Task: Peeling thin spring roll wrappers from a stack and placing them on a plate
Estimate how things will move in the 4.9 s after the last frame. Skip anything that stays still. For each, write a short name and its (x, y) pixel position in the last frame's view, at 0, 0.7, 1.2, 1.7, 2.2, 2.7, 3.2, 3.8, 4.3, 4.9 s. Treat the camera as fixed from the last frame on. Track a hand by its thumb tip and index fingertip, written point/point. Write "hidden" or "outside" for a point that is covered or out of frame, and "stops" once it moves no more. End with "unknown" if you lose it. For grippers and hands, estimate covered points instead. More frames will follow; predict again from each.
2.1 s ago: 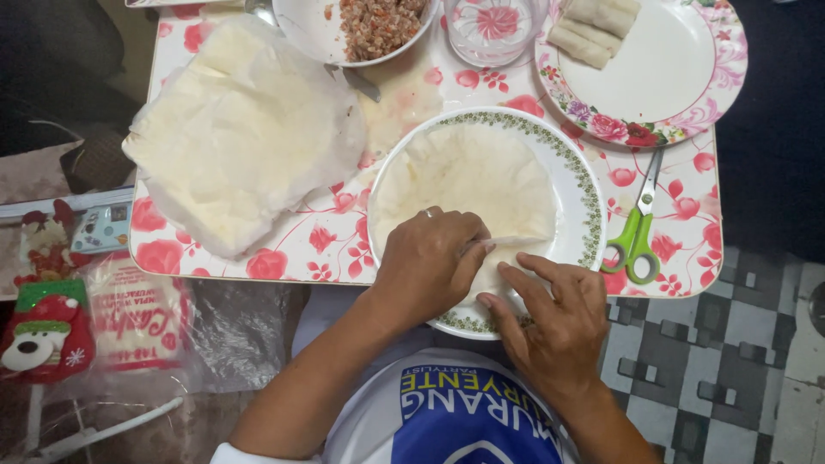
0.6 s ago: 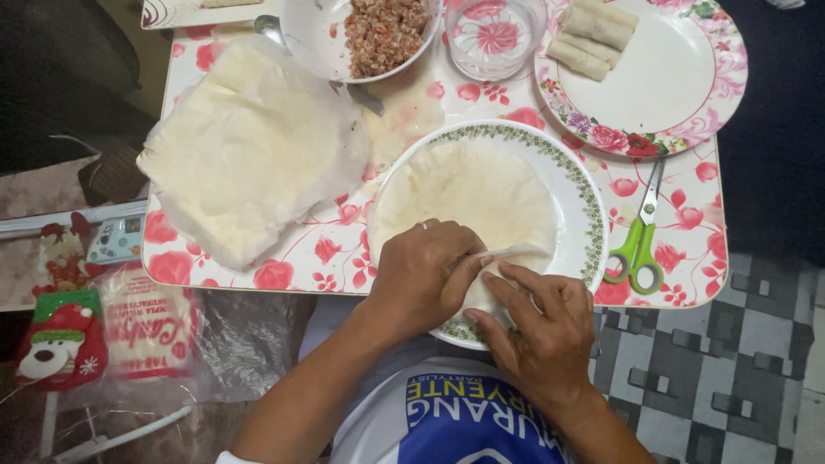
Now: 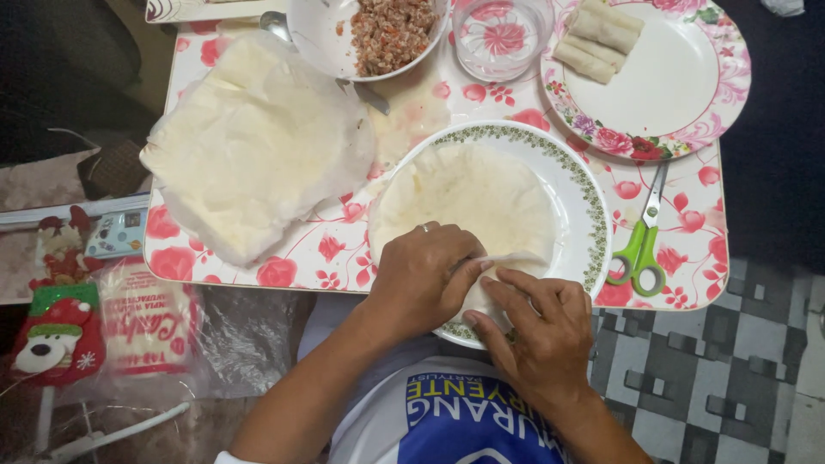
thin round spring roll wrapper: (465, 208) (463, 209) (461, 212) (452, 214) (445, 226) (440, 227) (446, 219) (451, 212) (448, 218) (452, 210)
left hand: (483, 259)/(476, 266) (484, 261)/(474, 267) (484, 264)/(473, 268) (473, 280)/(471, 276) (468, 349)/(463, 330) (462, 352)/(449, 327) (462, 351)/(444, 328) (462, 354)/(440, 337) (478, 342)/(453, 327) (491, 340)/(474, 300)
right hand: (468, 308)/(487, 283) (468, 307)/(485, 280) (498, 291)/(517, 271) (478, 273)/(476, 260) (459, 278)/(459, 273) (445, 284)/(444, 272) (449, 263)/(465, 267) (470, 248)/(489, 254) (471, 272)/(461, 259) (480, 252)/(488, 255)

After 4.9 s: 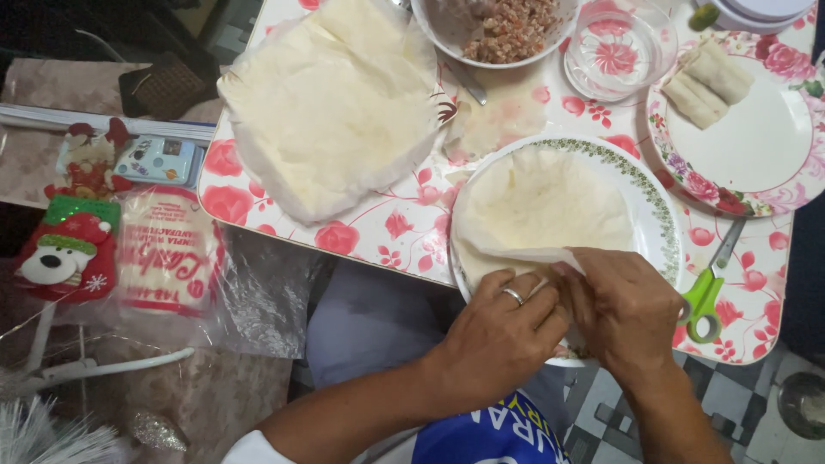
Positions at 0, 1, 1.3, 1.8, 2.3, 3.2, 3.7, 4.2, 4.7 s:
thin round spring roll wrapper: (544, 211) (543, 207) (542, 208) (543, 216) (546, 214) (546, 212) (567, 213) (577, 217) (608, 225)
left hand: (559, 347)/(560, 305) (561, 338)/(550, 320) (557, 349)/(550, 320) (557, 350)/(551, 320) (562, 352)/(551, 327) (563, 289)/(557, 265) (539, 236)/(542, 202) (589, 251)/(575, 243) (612, 262)/(588, 262)
right hand: (565, 259)/(571, 263) (573, 243)/(599, 272) (575, 241)/(603, 272) (576, 268)/(565, 253) (583, 259)/(580, 249) (582, 250)/(587, 257) (598, 248)/(599, 246) (619, 291)/(647, 284) (581, 315)/(596, 299)

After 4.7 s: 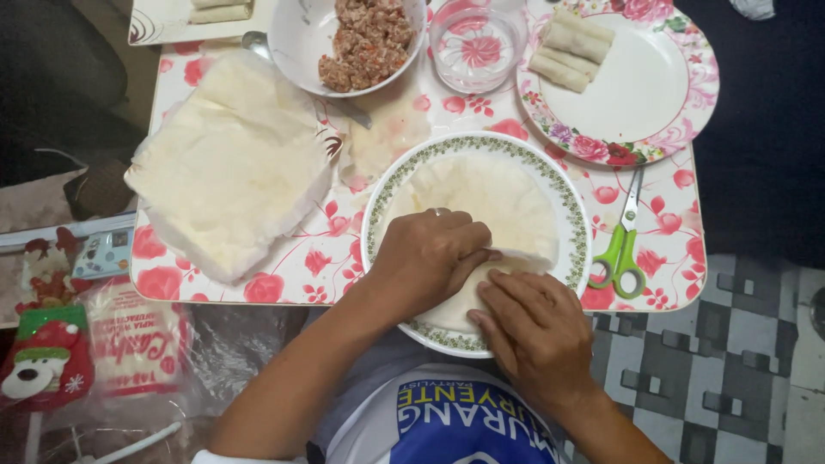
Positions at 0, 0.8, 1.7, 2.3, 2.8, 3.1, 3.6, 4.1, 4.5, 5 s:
thin round spring roll wrapper: (480, 214) (488, 216) (493, 210) (497, 211) (497, 210) (496, 211) (498, 209) stops
left hand: (493, 248)/(471, 254) (501, 237)/(477, 243) (508, 228)/(500, 224) (509, 225)/(497, 227) (510, 219)/(497, 224) (513, 231)/(506, 227) (511, 228)/(502, 228) (507, 218)/(495, 218) (518, 228)/(507, 222) (513, 218)/(499, 222)
right hand: (474, 307)/(481, 288) (479, 311)/(482, 296) (494, 300)/(501, 277) (497, 299)/(503, 277) (497, 300)/(503, 278) (495, 297)/(503, 272) (492, 300)/(504, 271) (502, 301)/(515, 271) (506, 297)/(527, 265) (508, 298)/(530, 267)

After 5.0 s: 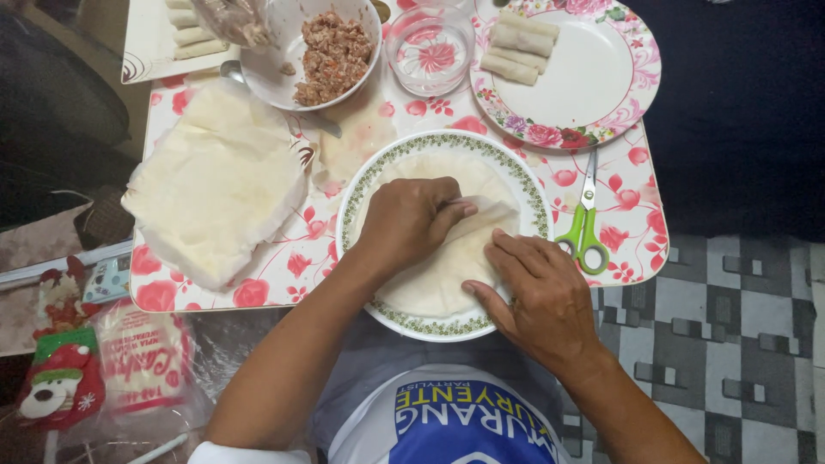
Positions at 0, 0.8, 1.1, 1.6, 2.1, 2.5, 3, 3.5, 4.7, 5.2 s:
thin round spring roll wrapper: (449, 195) (448, 199) (444, 204) (422, 207) (405, 205) (399, 206) (415, 210) (399, 211) (415, 211) (412, 210)
left hand: (466, 205)/(455, 211) (462, 205)/(447, 203) (440, 260)/(429, 201) (408, 239)/(407, 246) (398, 304)/(383, 291) (385, 301)/(370, 298) (386, 306)/(367, 304) (387, 287)/(360, 283) stops
right hand: (467, 281)/(486, 250) (464, 281)/(483, 240) (461, 279)/(482, 237) (415, 252)/(407, 223) (391, 253)/(419, 250) (399, 233)/(433, 237) (428, 225)/(466, 234) (404, 231)/(410, 206) (415, 204)/(454, 215) (412, 204)/(450, 220)

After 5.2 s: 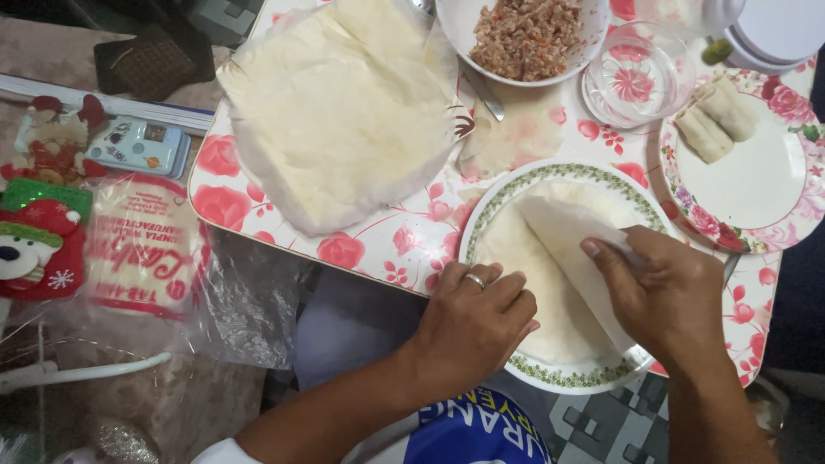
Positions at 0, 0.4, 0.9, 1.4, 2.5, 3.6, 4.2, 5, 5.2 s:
thin round spring roll wrapper: (585, 247) (565, 242) (560, 242) (568, 249) (575, 251) (580, 256) (588, 257) stops
right hand: (590, 242)/(631, 279) (564, 260)/(586, 275) (547, 258)/(577, 270) (562, 249)/(596, 270) (572, 241)/(609, 264) (570, 229)/(604, 248) (592, 230)/(624, 259) (609, 234)/(641, 268) (602, 239)/(641, 270)

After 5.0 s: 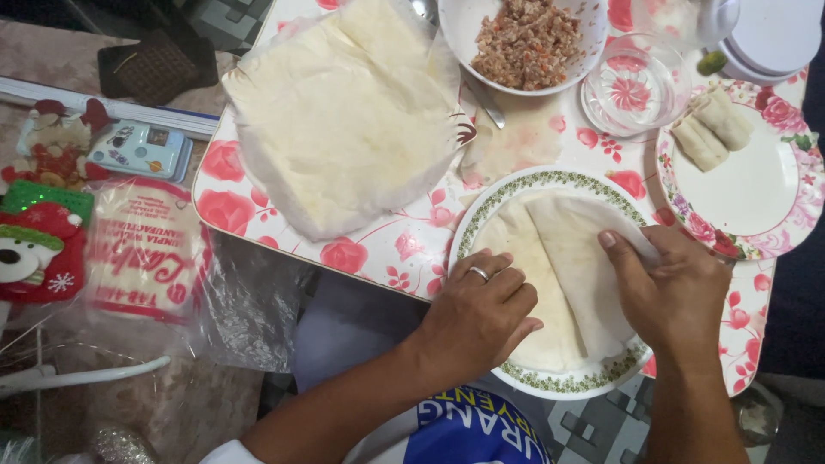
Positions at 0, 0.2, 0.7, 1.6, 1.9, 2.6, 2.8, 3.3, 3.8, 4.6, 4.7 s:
left hand: (534, 327)/(522, 303) (536, 329)/(523, 301) (539, 316)/(527, 292) (539, 318)/(529, 293) (538, 320)/(529, 293) (534, 304)/(526, 282) stops
right hand: (608, 235)/(640, 268) (601, 240)/(639, 271) (568, 243)/(612, 255) (589, 241)/(616, 256) (590, 240)/(612, 250) (578, 239)/(609, 246) (578, 234)/(599, 244) (583, 233)/(602, 242) stops

